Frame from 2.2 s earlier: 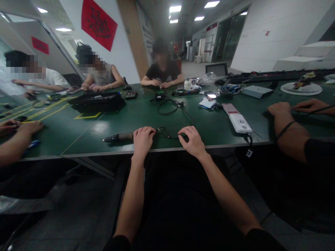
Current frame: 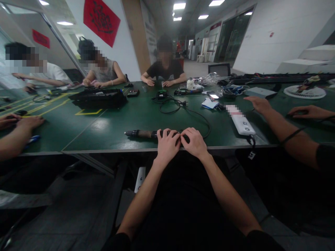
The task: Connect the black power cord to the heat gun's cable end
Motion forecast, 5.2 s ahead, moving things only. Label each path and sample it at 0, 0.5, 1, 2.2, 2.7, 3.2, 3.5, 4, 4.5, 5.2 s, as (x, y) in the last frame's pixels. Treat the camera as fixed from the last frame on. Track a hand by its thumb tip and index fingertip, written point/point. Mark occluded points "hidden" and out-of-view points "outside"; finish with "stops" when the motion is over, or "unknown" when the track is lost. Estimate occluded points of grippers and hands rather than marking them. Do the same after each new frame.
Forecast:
left hand: (180, 139)/(182, 136) (169, 137)/(173, 133) (173, 136)/(175, 134) stops

